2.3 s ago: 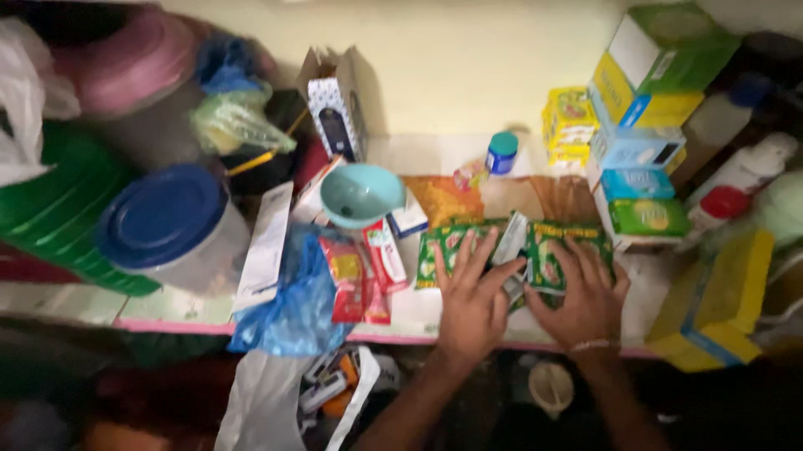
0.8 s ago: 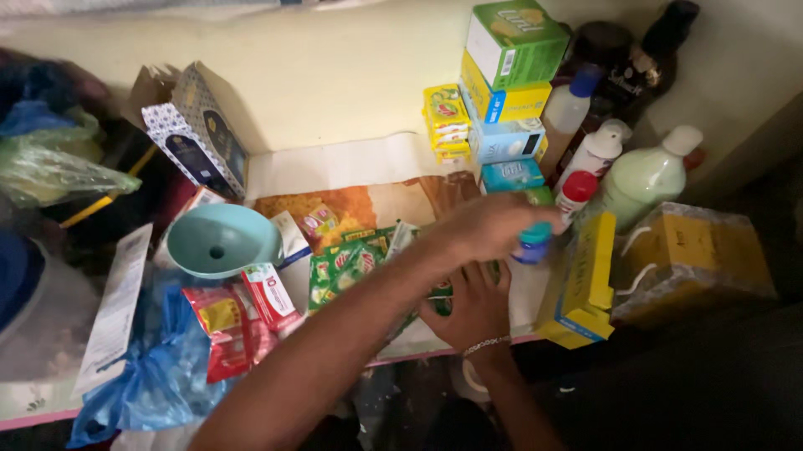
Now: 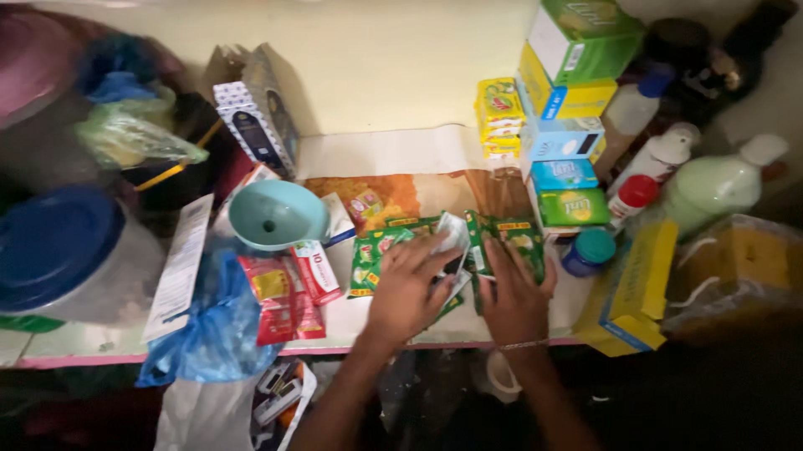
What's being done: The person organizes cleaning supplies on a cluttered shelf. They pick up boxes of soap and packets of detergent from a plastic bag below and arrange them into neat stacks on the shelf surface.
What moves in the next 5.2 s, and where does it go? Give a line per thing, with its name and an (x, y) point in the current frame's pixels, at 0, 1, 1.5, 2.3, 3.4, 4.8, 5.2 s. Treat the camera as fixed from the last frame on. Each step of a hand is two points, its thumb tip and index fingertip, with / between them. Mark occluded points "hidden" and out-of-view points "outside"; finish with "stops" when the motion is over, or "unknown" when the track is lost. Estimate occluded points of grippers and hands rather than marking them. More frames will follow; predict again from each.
green Vim soap bar: (489, 247) (462, 143) (464, 134) (461, 136) (477, 130) hidden hidden
green Vim soap bar with white back: (449, 241) (453, 240) (457, 238) (435, 159) (461, 136) (461, 136) (467, 141)
left hand: (451, 280)/(453, 247) (455, 280)/(451, 241) (466, 277)/(455, 230) (445, 163)/(429, 140) (476, 151)/(463, 113) (476, 158)/(457, 120) (470, 161)/(454, 127)
right hand: (482, 278)/(490, 242) (467, 166)/(458, 153) (463, 158)/(472, 137) (454, 157)/(478, 123) (484, 135)/(483, 140) (486, 147)/(489, 160) (488, 161)/(487, 149)

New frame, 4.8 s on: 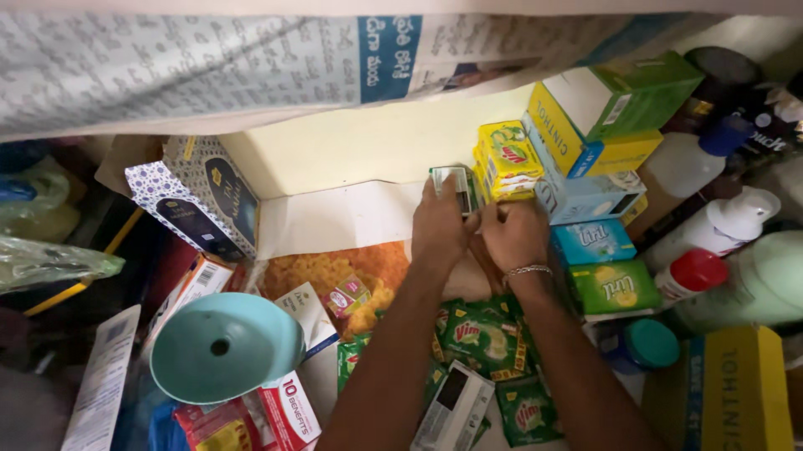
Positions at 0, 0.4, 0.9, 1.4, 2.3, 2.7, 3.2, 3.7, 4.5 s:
green Vim soap bar: hidden hidden hidden (460, 194) (455, 193) (461, 212) hidden hidden hidden
green Vim soap bar with white back: (453, 189) (461, 194) (462, 192) (441, 175) (425, 177) (446, 188) (453, 192) (451, 192) (466, 190)
left hand: (475, 220)/(449, 174) (467, 223)/(446, 182) (454, 186)/(444, 176) (439, 191)/(425, 155) (438, 185)/(425, 163) (457, 213)/(429, 176) (460, 226)/(432, 174) (457, 226)/(439, 187) (429, 406)/(428, 337)
right hand: (487, 206)/(491, 221) (490, 222)/(487, 207) (469, 233)/(476, 191) (470, 225)/(460, 202) (474, 223)/(472, 200) (473, 223)/(475, 212) (470, 227)/(474, 182) (467, 223)/(473, 212) (479, 220)/(479, 195)

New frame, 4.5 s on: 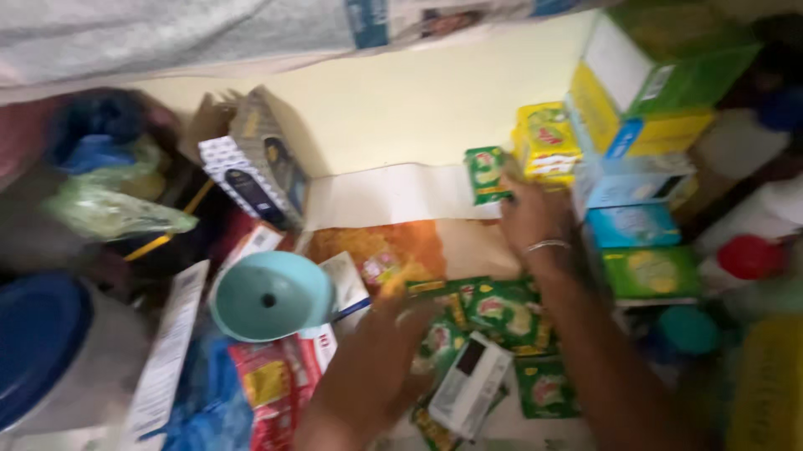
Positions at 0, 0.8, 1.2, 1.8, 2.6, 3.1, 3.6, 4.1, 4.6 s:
green Vim soap bar with white back: (488, 174) (476, 176) (488, 192) hidden hidden hidden hidden hidden hidden
green Vim soap bar: (438, 350) (434, 259) (473, 162) (480, 164) (476, 163) (473, 171) (466, 206) stops
green Vim soap bar with white back: (469, 385) (469, 385) (469, 385) (469, 385) (469, 385) (469, 385) (470, 383) (465, 370) (487, 173)
left hand: (436, 367)/(438, 303) (430, 284)/(415, 244) (475, 185)/(457, 158) (482, 205)/(465, 161) (485, 195)/(465, 176) (487, 192)/(460, 187) (501, 408)/(466, 347) (476, 400)/(454, 349) (497, 199)/(487, 168)
right hand: (500, 203)/(501, 179) (489, 205)/(486, 177) (493, 205)/(495, 176) (494, 201)/(500, 171) (492, 199)/(493, 187) (494, 201)/(504, 197) (516, 186)/(510, 191) (546, 331)/(544, 283) (549, 355)/(568, 312)

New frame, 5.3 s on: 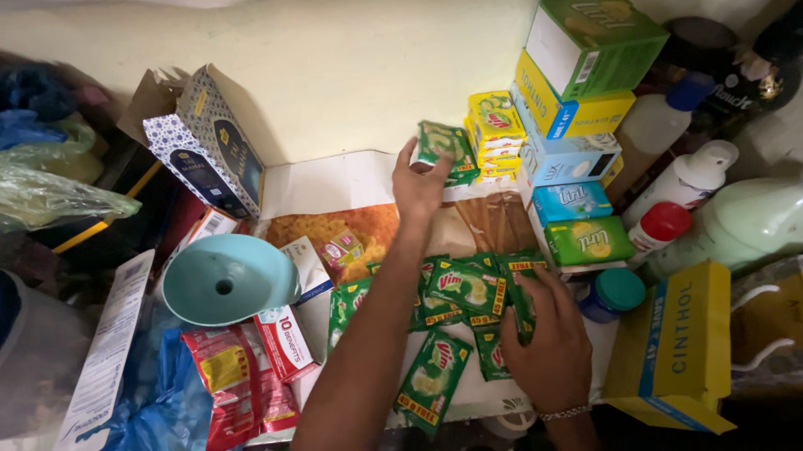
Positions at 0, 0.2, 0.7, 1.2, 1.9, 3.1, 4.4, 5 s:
green Vim soap bar with white back: (443, 145) (453, 145) (458, 146) (454, 145) (453, 149) (449, 149) (460, 148) (456, 137)
left hand: (451, 157)/(419, 140) (471, 165)/(432, 127) (471, 180)/(441, 140) (465, 176)/(432, 133) (455, 176)/(435, 130) (453, 165)/(435, 136) (438, 147)/(438, 133) (452, 161)/(438, 131)
right hand: (510, 311)/(522, 275) (512, 311)/(523, 274) (504, 243)/(496, 224) (477, 180)/(480, 170) (473, 180)/(468, 174) (495, 227)/(492, 201) (453, 185)/(466, 148) (469, 169)/(474, 160)

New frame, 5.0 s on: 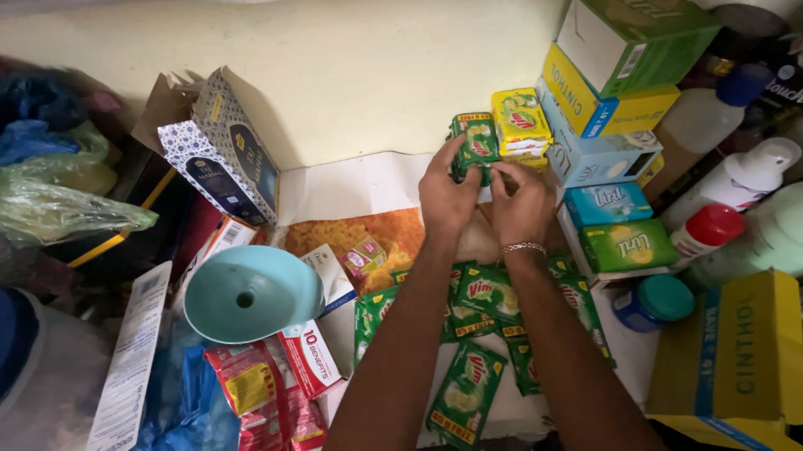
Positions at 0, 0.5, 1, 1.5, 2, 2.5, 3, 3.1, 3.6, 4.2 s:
left hand: (475, 166)/(460, 135) (477, 166)/(461, 140) (484, 184)/(457, 149) (479, 189)/(438, 145) (482, 188)/(442, 145) (457, 164)/(453, 119) (469, 154)/(457, 124) (473, 156)/(461, 124) (485, 155)/(461, 122) (483, 155)/(460, 148)
right hand: (492, 174)/(497, 165) (501, 173)/(501, 164) (535, 179)/(523, 173) (564, 383)/(600, 334) (565, 359)/(589, 329) (483, 185)/(513, 169) (485, 173)/(495, 146) (492, 173)/(498, 142) (493, 181)/(513, 131) (501, 173)/(502, 158)

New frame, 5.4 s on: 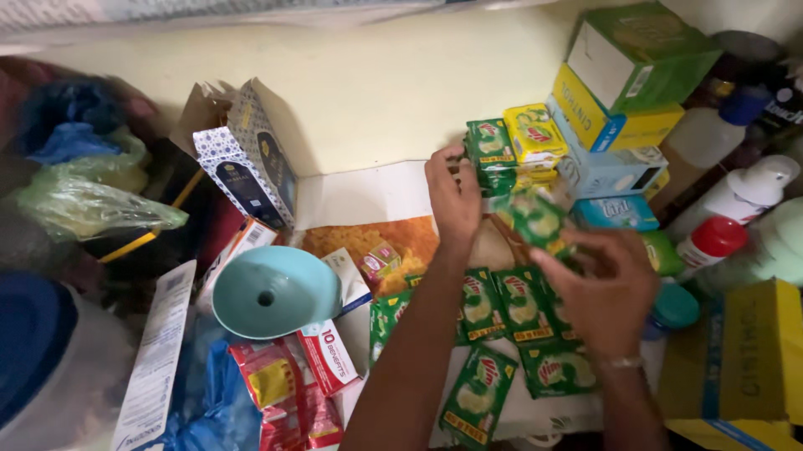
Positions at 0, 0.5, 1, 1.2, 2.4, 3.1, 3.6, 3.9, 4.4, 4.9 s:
green Vim soap bar: (534, 222) (493, 144) stops
green Vim soap bar: (556, 368) (556, 368) (556, 368) (556, 368) (581, 381) (618, 393) (506, 253) (506, 227) stops
left hand: (466, 165)/(459, 149) (469, 167)/(469, 145) (490, 168)/(479, 143) (491, 166)/(479, 142) (490, 196)/(463, 178) (450, 193)/(445, 164) (448, 178)/(451, 159) (452, 183)/(449, 168) (471, 193)/(474, 198) (472, 193)/(472, 196)
right hand: (536, 252)/(563, 232) (492, 172)/(502, 155) (503, 167)/(504, 151) (503, 166)/(507, 149) (529, 408)/(552, 327) (566, 402)/(612, 348) (505, 273)/(489, 238) (508, 255)/(503, 237) (487, 250)/(499, 236) (491, 250)/(501, 233)

